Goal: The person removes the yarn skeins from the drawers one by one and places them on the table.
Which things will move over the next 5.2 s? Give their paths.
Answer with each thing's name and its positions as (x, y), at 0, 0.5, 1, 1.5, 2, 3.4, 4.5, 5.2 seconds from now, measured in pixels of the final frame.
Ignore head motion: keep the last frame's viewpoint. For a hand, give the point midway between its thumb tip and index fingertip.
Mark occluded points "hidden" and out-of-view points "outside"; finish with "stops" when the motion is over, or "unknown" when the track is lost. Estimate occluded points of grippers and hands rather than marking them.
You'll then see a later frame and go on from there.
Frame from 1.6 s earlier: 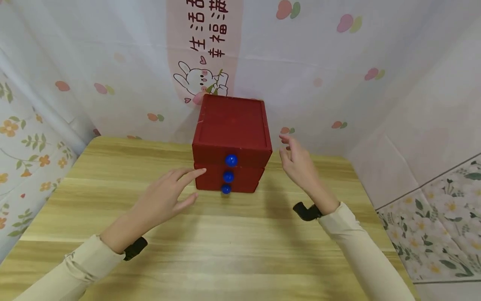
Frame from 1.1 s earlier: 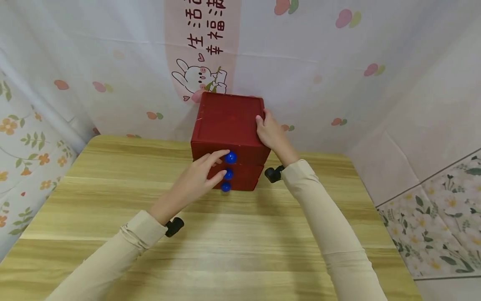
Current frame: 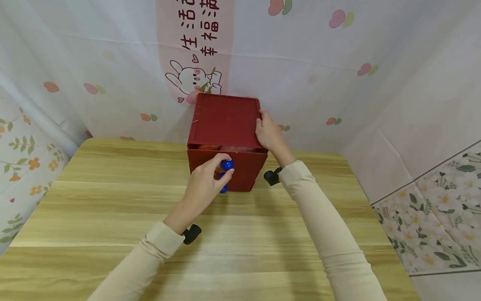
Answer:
red top drawer with blue knob: (227, 160) (228, 163) (228, 167) (225, 172) (225, 176) stops
orange yarn skein: hidden (213, 159) (213, 159) (213, 159) (213, 159) (222, 170) (224, 165) (191, 155)
left hand: (234, 167) (235, 172) (235, 179) (233, 187) (233, 198) (219, 176) (223, 166) (185, 150)

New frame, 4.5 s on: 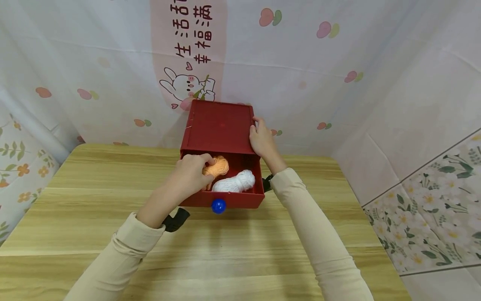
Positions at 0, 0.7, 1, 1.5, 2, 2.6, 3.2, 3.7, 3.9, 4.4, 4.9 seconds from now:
orange yarn skein: (214, 168) (181, 156) (155, 172) (161, 195) (161, 198) (164, 193) stops
left hand: (216, 171) (179, 154) (155, 165) (161, 190) (160, 197) (156, 190) (184, 163) (225, 176) (231, 179) (234, 182) (231, 187)

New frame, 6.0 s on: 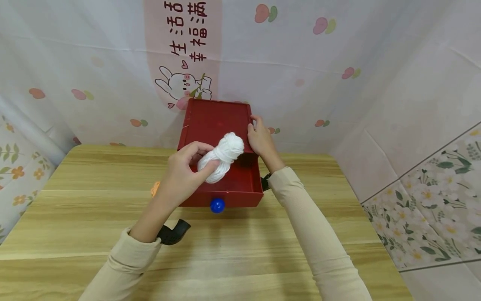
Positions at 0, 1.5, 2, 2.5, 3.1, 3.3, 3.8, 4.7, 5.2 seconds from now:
red top drawer with blue knob: (217, 183) (217, 183) (217, 183) (217, 183) (217, 183) (217, 183) (217, 181) (217, 168) (218, 162)
white yarn skein: (221, 156) (137, 202) stops
left hand: (218, 158) (133, 205) (138, 204) (131, 203) (193, 222) (214, 216) (223, 203) (224, 178) (225, 166)

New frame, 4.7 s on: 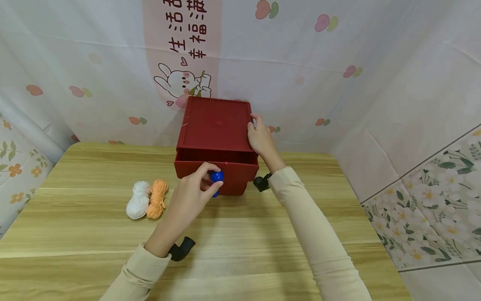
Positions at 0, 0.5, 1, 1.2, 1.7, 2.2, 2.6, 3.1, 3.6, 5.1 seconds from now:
red middle drawer with blue knob: (220, 186) (220, 186) (220, 186) (220, 186) (220, 186) (213, 179) (214, 179) (215, 182) (216, 185) (213, 201)
left hand: (224, 177) (225, 165) (223, 164) (216, 165) (214, 181) (219, 181) (219, 181) (220, 187) (220, 195) (218, 229)

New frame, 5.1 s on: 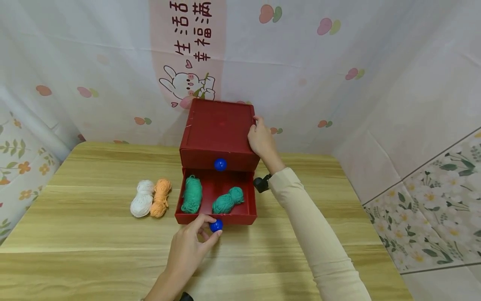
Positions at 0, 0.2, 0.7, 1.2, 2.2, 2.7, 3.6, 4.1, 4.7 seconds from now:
teal yarn skein with pinched waist: (228, 201) (228, 201) (228, 201) (230, 201) (230, 199) (211, 188) (122, 188) (126, 200) (125, 201)
left hand: (221, 228) (221, 231) (219, 210) (230, 200) (228, 200) (208, 188) (116, 187) (120, 200) (120, 193)

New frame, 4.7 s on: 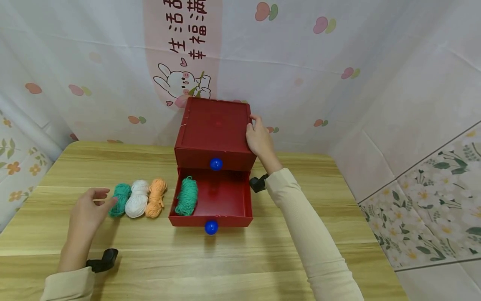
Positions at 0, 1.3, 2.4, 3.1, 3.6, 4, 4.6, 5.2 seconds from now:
thick oval teal yarn skein: (186, 196) (186, 196) (207, 198) (157, 186) (107, 187) (94, 194) (101, 198) (99, 199)
left hand: (114, 194) (208, 187) (216, 194) (167, 174) (109, 172) (98, 180) (101, 190) (94, 178)

